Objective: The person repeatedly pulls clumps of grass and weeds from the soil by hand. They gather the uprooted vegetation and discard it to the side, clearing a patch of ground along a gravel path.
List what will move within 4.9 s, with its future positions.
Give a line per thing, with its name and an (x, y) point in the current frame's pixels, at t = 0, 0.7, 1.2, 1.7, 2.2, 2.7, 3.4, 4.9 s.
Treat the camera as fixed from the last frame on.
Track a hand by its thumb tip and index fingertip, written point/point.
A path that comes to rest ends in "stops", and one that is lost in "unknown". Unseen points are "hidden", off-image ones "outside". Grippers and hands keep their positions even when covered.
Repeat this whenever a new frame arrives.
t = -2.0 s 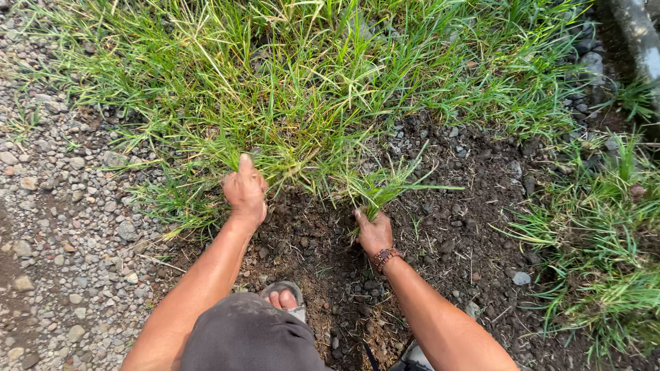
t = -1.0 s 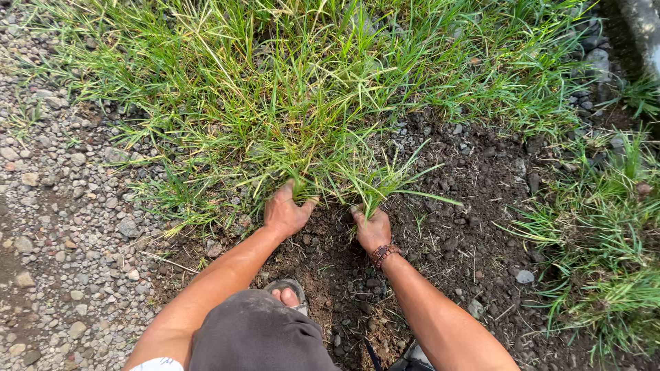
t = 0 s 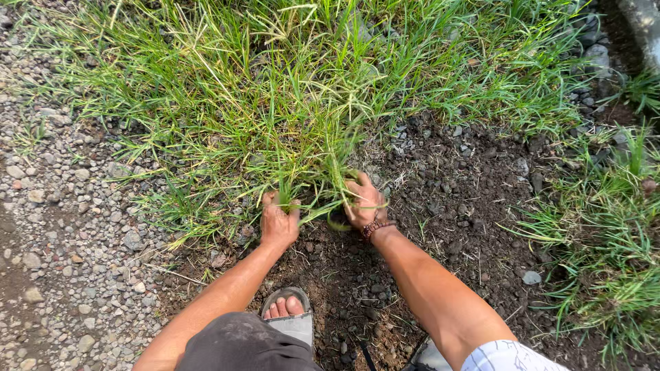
bunch of long grass with roots: (342, 185) (446, 160) (336, 169) (359, 166) (334, 153) (402, 159) (349, 195) hidden
green grass clump: (286, 192) (278, 181) (281, 192) (282, 198) (275, 203) (275, 197) (308, 198) hidden
left hand: (295, 203)/(285, 201) (290, 196)/(286, 200) (295, 208)/(292, 205) (296, 212)/(289, 211) (294, 210)/(285, 209) (293, 208)/(286, 209) (327, 209)/(331, 210) (307, 213)/(299, 209)
right hand: (348, 198)/(344, 191) (429, 163)/(422, 176) (328, 192)/(335, 182) (339, 186)/(354, 176) (332, 176)/(338, 178) (392, 164)/(386, 172) (329, 233)/(341, 191) (375, 235)/(378, 217)

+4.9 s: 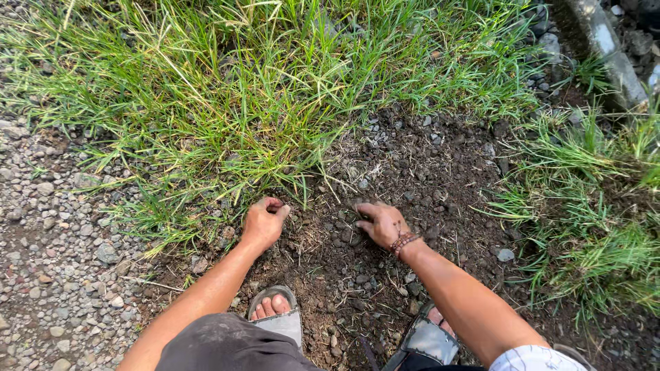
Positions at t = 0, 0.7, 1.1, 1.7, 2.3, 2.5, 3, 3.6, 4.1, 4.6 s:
left hand: (289, 208)/(281, 206) (293, 219)/(277, 199) (293, 221)/(277, 199) (294, 219)/(279, 200) (292, 218)/(278, 201) (292, 218)/(278, 202) (286, 215)/(276, 201) (291, 222)/(277, 204) (289, 219)/(275, 203) (266, 199)/(246, 185)
right hand: (358, 222)/(359, 205) (355, 155)/(359, 152) (337, 153)/(333, 151) (340, 145)/(341, 136) (305, 152)/(317, 140) (306, 149)/(309, 146) (321, 134)/(325, 145) (311, 173)/(315, 145) (297, 181)/(284, 163) (295, 171)/(299, 171)

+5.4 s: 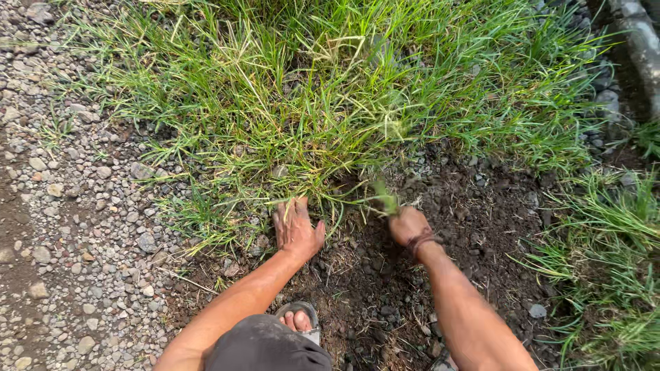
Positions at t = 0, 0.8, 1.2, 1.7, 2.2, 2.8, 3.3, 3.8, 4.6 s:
small bunch of grass blades: (385, 198) (391, 217) (396, 223) (365, 220) (383, 231) (382, 233) (378, 225) (399, 220) (366, 233)
left hand: (321, 223)/(303, 199) (324, 186)/(325, 197) (284, 188)/(292, 209) (336, 232)/(339, 217) (307, 200)/(311, 178) (298, 197)/(294, 191) (326, 233)/(321, 248) (293, 224)/(301, 196) (340, 256)/(342, 244)
right hand: (391, 209)/(394, 228) (374, 226)/(382, 247) (374, 230)/(376, 244) (353, 229)/(350, 228) (363, 238)/(365, 245) (363, 239)/(365, 246) (355, 232)/(357, 241) (373, 221)/(392, 227) (343, 233)/(349, 236)

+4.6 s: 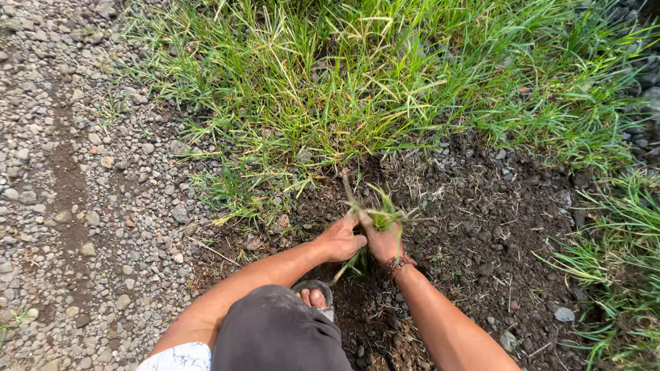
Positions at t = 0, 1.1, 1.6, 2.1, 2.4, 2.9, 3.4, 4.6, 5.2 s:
small bunch of grass blades: (384, 215) (338, 231) (361, 237) hidden hidden hidden hidden hidden hidden
small grass tuft: hidden hidden hidden hidden hidden hidden (254, 206) (246, 203) (234, 215)
left hand: (357, 235)/(359, 224) (331, 231)/(327, 236) (354, 244)/(354, 238) (293, 189)/(291, 184) (284, 195)/(284, 194) (275, 212)/(270, 203) (307, 211)/(302, 210) (282, 206)/(283, 207) (265, 207)/(262, 203)
right hand: (361, 214)/(367, 218) (349, 243)/(356, 221) (364, 232)/(362, 213) (647, 236)/outside (383, 189)/(395, 183) (357, 193)/(359, 188) (356, 213)/(358, 208) (357, 219)/(361, 215) (357, 219)/(359, 217)

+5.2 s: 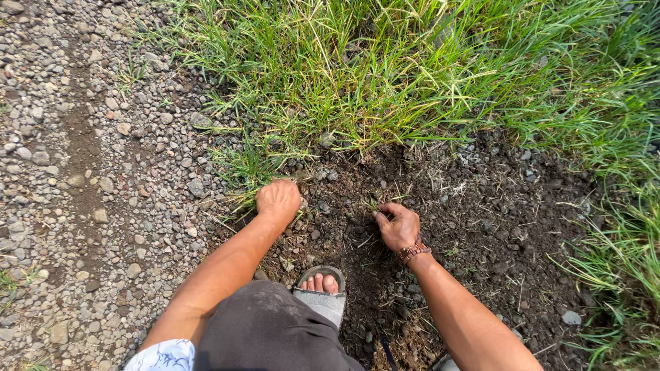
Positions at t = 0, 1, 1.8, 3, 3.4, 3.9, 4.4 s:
small grass tuft: (253, 198) (338, 249) (356, 229) (523, 184) hidden hidden hidden
left hand: (285, 192)/(281, 188) (316, 249)/(313, 254) (307, 206)/(307, 193) (355, 225)/(357, 214) (286, 199)/(267, 187) (309, 215)/(301, 223) (271, 196)/(270, 203)
right hand: (376, 214)/(379, 212) (370, 213)/(373, 209) (366, 237)/(374, 233) (517, 189)/(515, 188) (530, 197)/(567, 190) (361, 219)/(363, 205) (367, 220)/(369, 209)

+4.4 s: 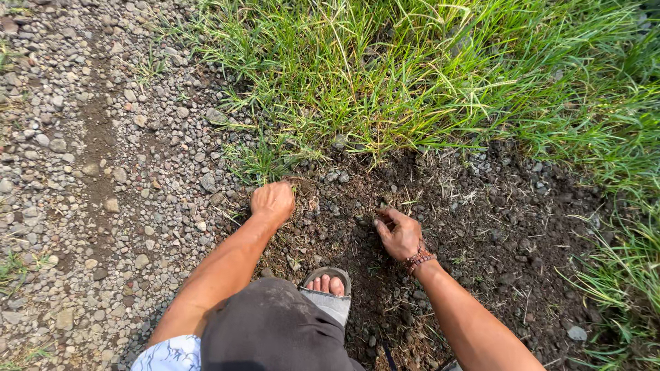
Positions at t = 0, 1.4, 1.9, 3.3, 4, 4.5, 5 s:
weed clump with soil-covered roots: (258, 163) (258, 163) (258, 163) (397, 187) (323, 216) (312, 218) (305, 242)
left hand: (282, 192)/(281, 198) (305, 200)/(303, 211) (283, 166)/(283, 142) (343, 234)/(347, 213) (273, 225)/(271, 228) (266, 227)/(268, 225) (275, 223)/(274, 228)
right hand: (377, 220)/(380, 208) (381, 217)/(380, 211) (383, 218)/(381, 211) (378, 188)/(379, 184) (339, 224)/(335, 210) (322, 233)/(331, 226) (325, 255)/(324, 250)

